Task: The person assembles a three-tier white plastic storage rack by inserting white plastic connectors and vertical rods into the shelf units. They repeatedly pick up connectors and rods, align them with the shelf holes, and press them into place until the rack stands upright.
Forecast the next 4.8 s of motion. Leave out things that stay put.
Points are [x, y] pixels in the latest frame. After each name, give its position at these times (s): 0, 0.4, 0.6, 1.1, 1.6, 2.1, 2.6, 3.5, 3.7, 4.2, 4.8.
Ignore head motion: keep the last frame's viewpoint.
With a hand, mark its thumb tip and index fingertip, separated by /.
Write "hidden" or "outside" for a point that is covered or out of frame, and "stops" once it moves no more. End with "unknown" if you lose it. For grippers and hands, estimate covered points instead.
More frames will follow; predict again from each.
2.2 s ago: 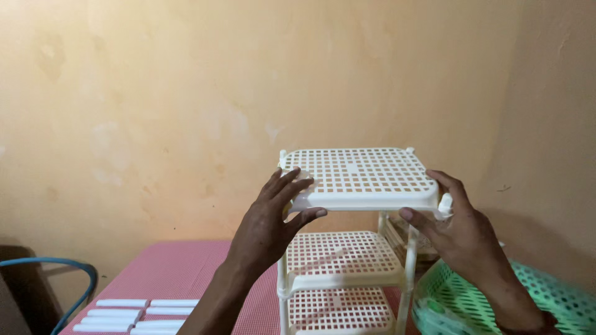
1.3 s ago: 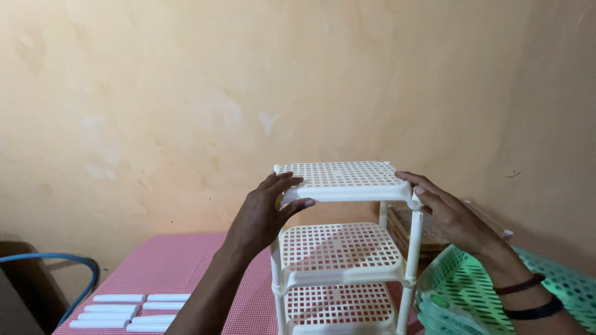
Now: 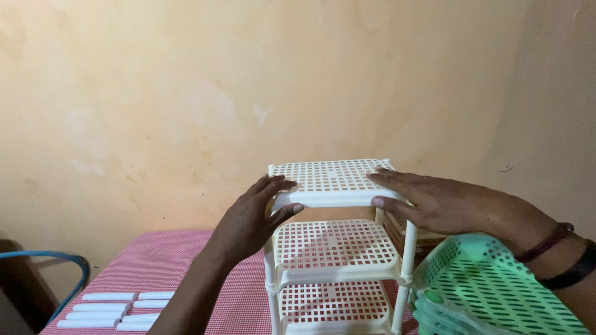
white perforated plastic shelf: [332, 180] [331, 176] [331, 176] [331, 177] [333, 176] [336, 178] [335, 176] [335, 177] [343, 173] [336, 188] [335, 187]
left hand: [299, 209]/[291, 186] [347, 224]/[334, 202] [386, 243]/[373, 231] [415, 217]/[407, 215] [418, 217]/[414, 221] [419, 221]/[415, 215] [387, 182]/[385, 174] [392, 190]/[384, 185] [394, 198]/[384, 191] [215, 208]/[223, 201] [283, 191]/[278, 176]
right hand: [380, 204]/[372, 181] [388, 189]/[372, 173] [393, 194]/[378, 175] [395, 194]/[377, 175] [394, 195]/[384, 171] [396, 198]/[387, 172] [382, 139]/[391, 146] [380, 160]/[379, 162] [386, 161]/[386, 162] [289, 217]/[288, 180] [310, 202]/[279, 181]

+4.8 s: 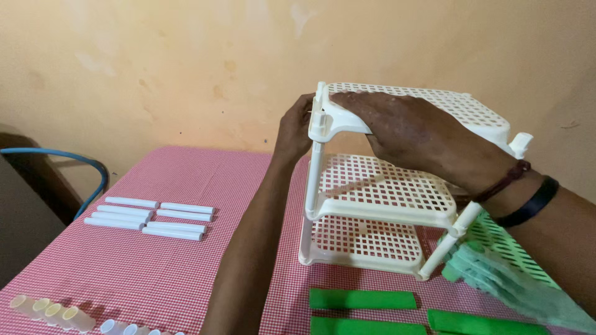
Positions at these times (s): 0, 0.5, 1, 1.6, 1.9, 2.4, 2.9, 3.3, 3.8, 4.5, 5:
left hand: [326, 115]/[322, 96] [324, 120]/[321, 101] [327, 120]/[321, 97] [319, 113]/[318, 105] [307, 107]/[316, 105] [314, 110]/[318, 98] [321, 115]/[316, 94] [312, 114]/[312, 104] [304, 114]/[309, 111] [308, 114]/[314, 112] [300, 96]/[317, 102]

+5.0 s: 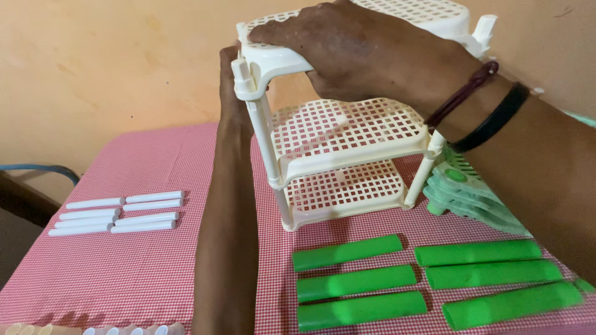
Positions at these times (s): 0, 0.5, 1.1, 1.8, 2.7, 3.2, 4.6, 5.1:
white perforated plastic shelf: [352, 22] [357, 22] [362, 23] [360, 26] [326, 33] stops
left hand: [231, 43]/[258, 47] [234, 46]/[256, 49] [221, 53]/[236, 54] [277, 123]/[245, 85] [257, 161]/[183, 119] [287, 253]/[227, 224] [239, 126]/[230, 65] [235, 129]/[227, 71]
right hand: [317, 70]/[260, 34] [314, 69]/[259, 34] [312, 79]/[256, 21] [299, 101]/[247, 52] [424, 176]/[475, 101] [417, 253]/[462, 190] [419, 117]/[464, 44] [430, 112]/[471, 50]

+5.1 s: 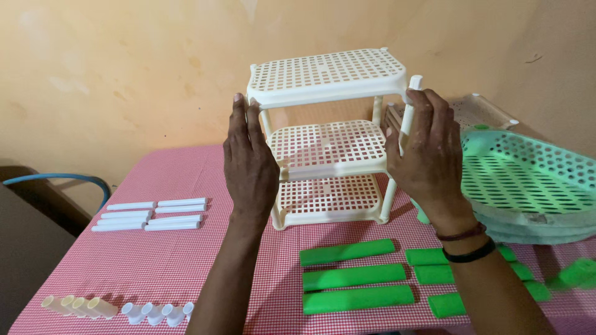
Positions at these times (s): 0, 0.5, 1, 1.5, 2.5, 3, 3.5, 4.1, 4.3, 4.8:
short cream plastic connector tube: [102, 307] [102, 307] [102, 307] [102, 307] [102, 307] [102, 307] [102, 307] [88, 316] stops
left hand: [252, 143]/[250, 102] [314, 206]/[284, 164] [317, 229]/[285, 185] [317, 227]/[290, 183] [286, 249]/[254, 208] [134, 328]/[98, 302] outside [78, 326]/[65, 309] [82, 325]/[67, 312] [77, 330]/[68, 316]
right hand: [393, 133]/[413, 91] [376, 211]/[406, 159] [370, 229]/[398, 170] [363, 232]/[383, 178] [333, 259]/[343, 206] [175, 334]/[170, 283] outside/[90, 315] [80, 327]/[77, 310] [83, 327]/[80, 308] [84, 328]/[80, 314]

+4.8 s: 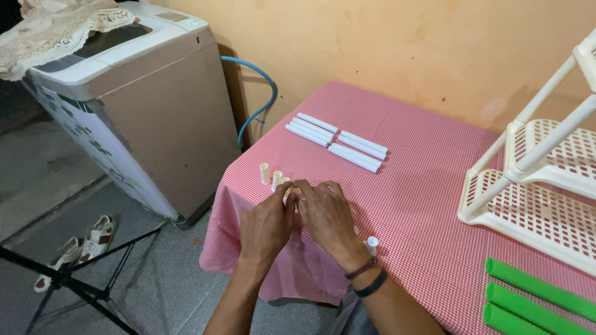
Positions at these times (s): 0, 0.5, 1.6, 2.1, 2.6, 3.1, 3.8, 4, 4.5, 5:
short cream plastic connector tube: [295, 193] [357, 194] outside outside outside outside outside outside outside outside
left hand: [295, 197]/[290, 182] [346, 212]/[348, 184] outside outside outside outside outside outside outside outside
right hand: [297, 198]/[296, 186] [356, 206]/[362, 184] outside outside outside outside outside outside outside outside

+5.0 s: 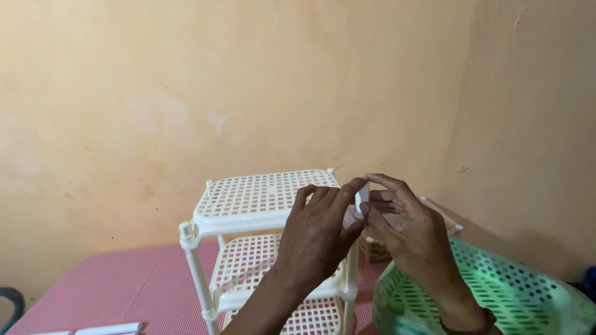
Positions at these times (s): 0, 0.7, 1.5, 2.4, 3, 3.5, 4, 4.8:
left hand: [366, 220]/[361, 177] [355, 210]/[351, 173] [354, 213]/[350, 182] [343, 209]/[348, 183] [352, 245]/[340, 238] [359, 208]/[344, 182] [361, 210]/[351, 179] [359, 205]/[347, 188]
right hand: [366, 211]/[369, 178] [356, 200]/[361, 173] [356, 206]/[359, 180] [359, 210]/[357, 194] [359, 214]/[351, 205] [363, 212]/[365, 188] [374, 188]/[370, 171] [359, 196]/[357, 184]

